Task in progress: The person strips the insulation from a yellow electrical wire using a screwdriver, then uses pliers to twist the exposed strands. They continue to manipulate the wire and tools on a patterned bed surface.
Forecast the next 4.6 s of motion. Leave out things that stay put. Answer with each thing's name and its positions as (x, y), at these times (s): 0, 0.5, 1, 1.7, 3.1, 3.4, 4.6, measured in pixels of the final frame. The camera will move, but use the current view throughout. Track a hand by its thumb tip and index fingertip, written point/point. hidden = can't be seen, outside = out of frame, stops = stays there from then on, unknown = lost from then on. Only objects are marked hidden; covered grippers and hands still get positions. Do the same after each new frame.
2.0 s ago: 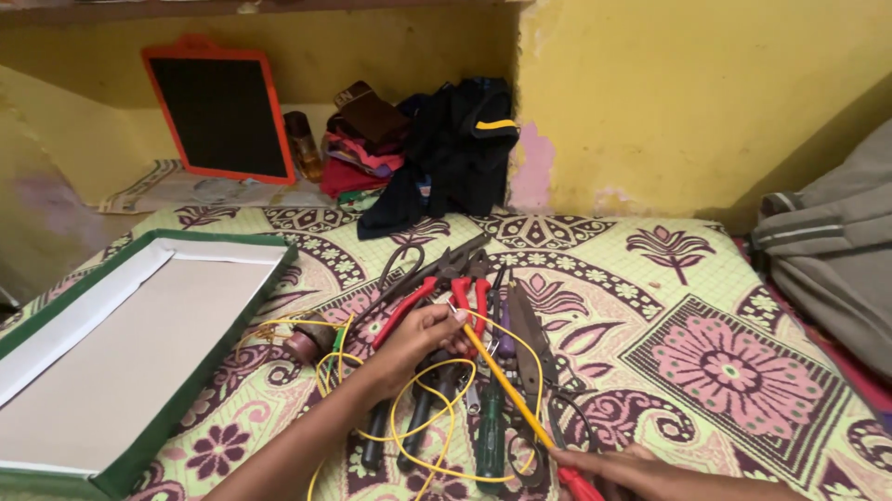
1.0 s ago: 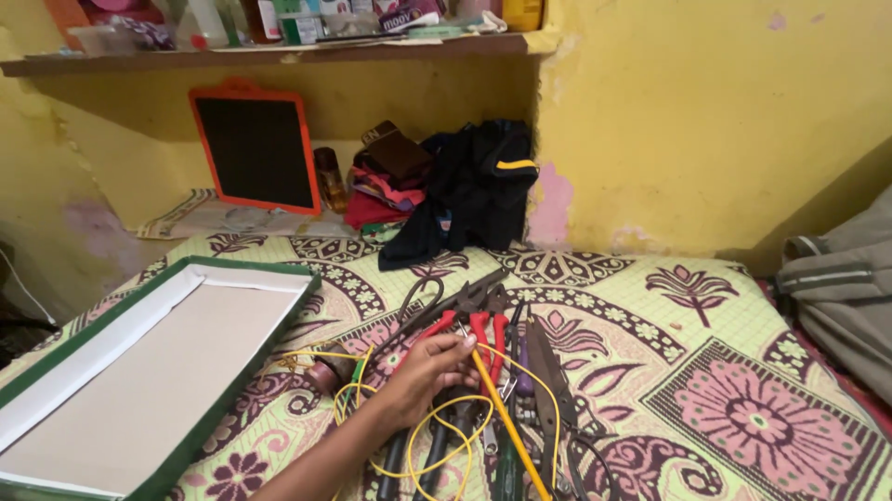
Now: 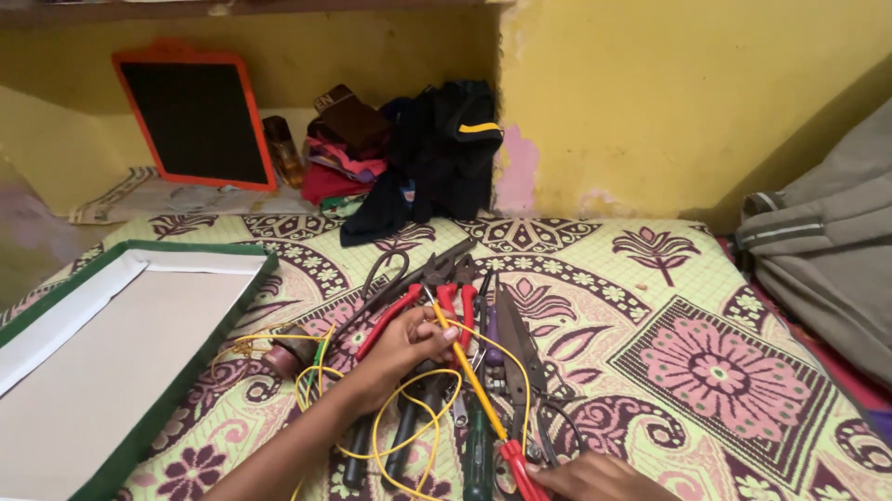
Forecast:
screwdriver with red handle and yellow shaft: (486, 406) (486, 403) (488, 392) (484, 393) (493, 398) (492, 403) (479, 390)
right hand: outside/(543, 472) outside/(543, 470) outside/(558, 453) outside/(558, 476) outside/(562, 480) outside/(561, 497) outside/(556, 491)

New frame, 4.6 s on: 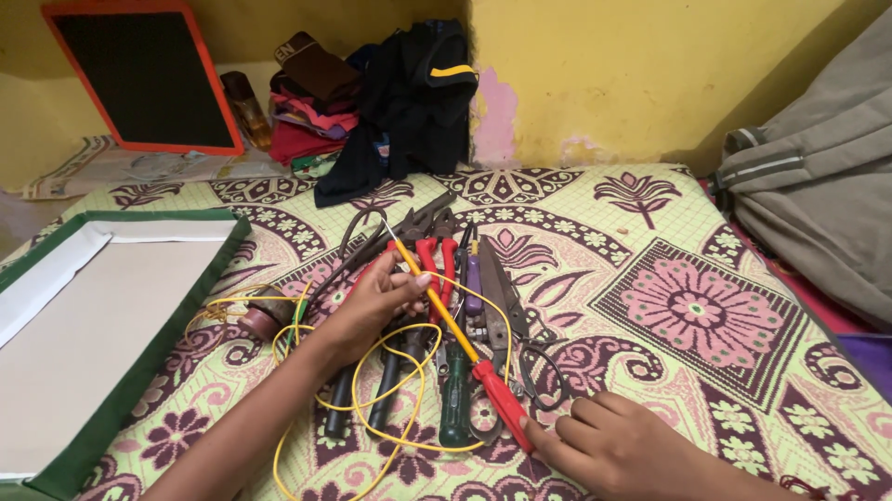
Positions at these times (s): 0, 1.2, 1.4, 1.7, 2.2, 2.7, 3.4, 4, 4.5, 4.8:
screwdriver with red handle and yellow shaft: (459, 337) (468, 344) (468, 343) (466, 340) (469, 342) (470, 344) (478, 349) (477, 352) (490, 325) (496, 321)
left hand: (426, 279)/(423, 265) (429, 285)/(426, 276) (428, 284)/(423, 277) (425, 281)/(420, 276) (427, 281)/(418, 280) (428, 283)/(420, 286) stops
right hand: (574, 471)/(537, 427) (554, 458)/(534, 395) (555, 457)/(537, 404) (549, 454)/(541, 419) (568, 440)/(549, 405) (550, 456)/(537, 401) (563, 439)/(546, 413) (551, 458)/(543, 421) (582, 365)/(563, 355) (591, 337)/(569, 351)

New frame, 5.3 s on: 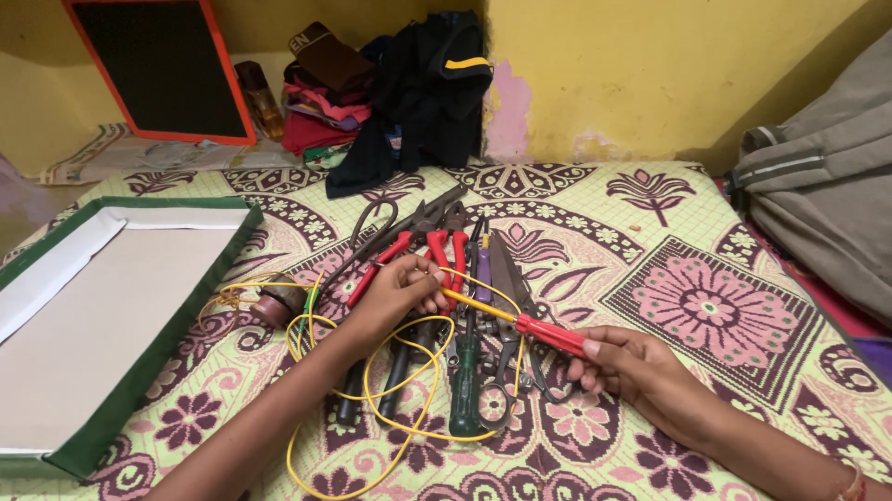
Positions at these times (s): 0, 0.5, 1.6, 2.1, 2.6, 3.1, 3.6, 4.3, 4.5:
screwdriver with red handle and yellow shaft: (503, 315) (502, 317) (484, 316) (467, 339) (469, 342) (468, 347) (468, 340) (451, 354) (446, 352)
left hand: (437, 277)/(439, 278) (441, 278)/(442, 280) (404, 262)/(392, 258) (411, 265)/(391, 240) (418, 267)/(412, 255) (425, 270)/(421, 270) stops
right hand: (590, 345)/(569, 348) (584, 371)/(574, 347) (581, 368)/(556, 339) (555, 434)/(537, 398) (563, 454)/(540, 429) (583, 486)/(561, 458) (579, 474)/(548, 443) (549, 496)/(507, 457) outside/(505, 463)

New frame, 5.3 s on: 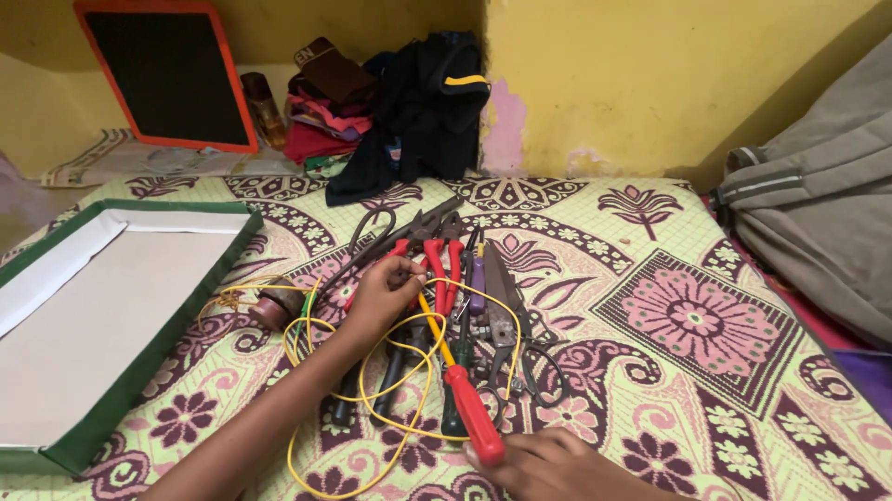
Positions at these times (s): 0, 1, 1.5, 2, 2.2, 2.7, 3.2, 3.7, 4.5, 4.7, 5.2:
screwdriver with red handle and yellow shaft: (445, 348) (505, 342) (513, 338) (512, 338) (504, 340) (485, 339) (477, 344) (500, 336) (507, 347) (507, 341) (496, 329)
left hand: (422, 280)/(421, 276) (445, 289)/(434, 289) (448, 296)/(432, 291) (445, 294)/(430, 289) (442, 289)/(432, 288) (437, 284)/(429, 287) (442, 286)/(432, 289) (455, 321)/(480, 295) (455, 333)/(481, 312) (453, 330)/(476, 310) (456, 320)/(476, 297)
right hand: (520, 494)/(496, 466) (536, 500)/(497, 458) (546, 422)/(552, 342) (559, 407)/(553, 342) (573, 406)/(542, 361) (563, 402)/(541, 372) (556, 445)/(539, 415) (559, 441)/(559, 406) (543, 449)/(560, 352) (543, 455)/(569, 356) (524, 435)/(546, 345)

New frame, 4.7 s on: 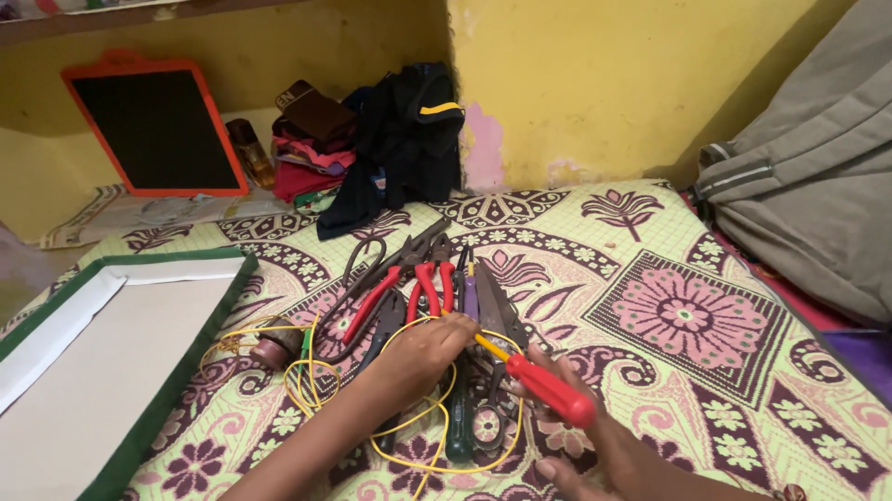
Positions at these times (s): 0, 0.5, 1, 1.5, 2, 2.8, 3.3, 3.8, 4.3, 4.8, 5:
screwdriver with red handle and yellow shaft: (502, 355) (489, 344) (469, 336) (471, 348) (479, 353) (474, 361) (489, 361) (519, 330) (533, 307) (542, 308) (548, 307)
left hand: (450, 350)/(470, 328) (452, 340)/(468, 315) (436, 342)/(459, 305) (447, 342)/(469, 311) (449, 355)/(472, 322) (446, 363)/(472, 323) (451, 336)/(460, 302) (448, 338)/(461, 320) (458, 333)/(456, 323) (451, 342)/(461, 324) (457, 340)/(464, 320)
right hand: (548, 464)/(561, 363) (526, 446)/(535, 356) (486, 413)/(490, 341) (498, 416)/(468, 381) (504, 412)/(483, 373) (496, 420)/(472, 384) (522, 412)/(492, 385) (544, 350)/(538, 328) (572, 310)/(543, 300) (540, 317)/(536, 302) (543, 308)/(529, 310)

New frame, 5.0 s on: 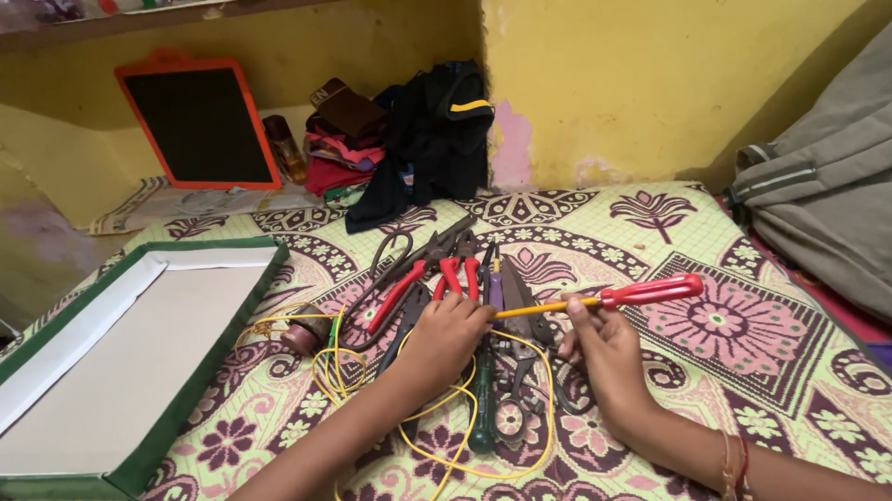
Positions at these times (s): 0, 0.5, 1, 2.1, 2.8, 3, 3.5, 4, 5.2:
screwdriver with red handle and yellow shaft: (578, 303) (599, 299) (614, 293) (602, 294) (601, 292) (603, 294) (623, 290) (618, 289) (568, 348)
looped yellow electrical wire: (411, 384) (412, 384) (409, 385) (410, 381) (409, 381) (410, 380) (410, 380) (409, 379) (434, 390)
left hand: (484, 331)/(491, 312) (471, 334)/(489, 310) (471, 333)/(492, 312) (489, 333)/(489, 323) (489, 331)/(488, 321) (489, 331)/(489, 320) (489, 334)/(487, 322) (485, 321)/(484, 317) (547, 406)/(578, 366)
right hand: (573, 304)/(558, 305) (593, 304)/(587, 297) (604, 288)/(600, 299) (597, 280)/(573, 303) (592, 281)/(572, 302) (593, 279)/(571, 301) (622, 276)/(605, 294) (623, 273)/(604, 278) (561, 306)/(539, 322)

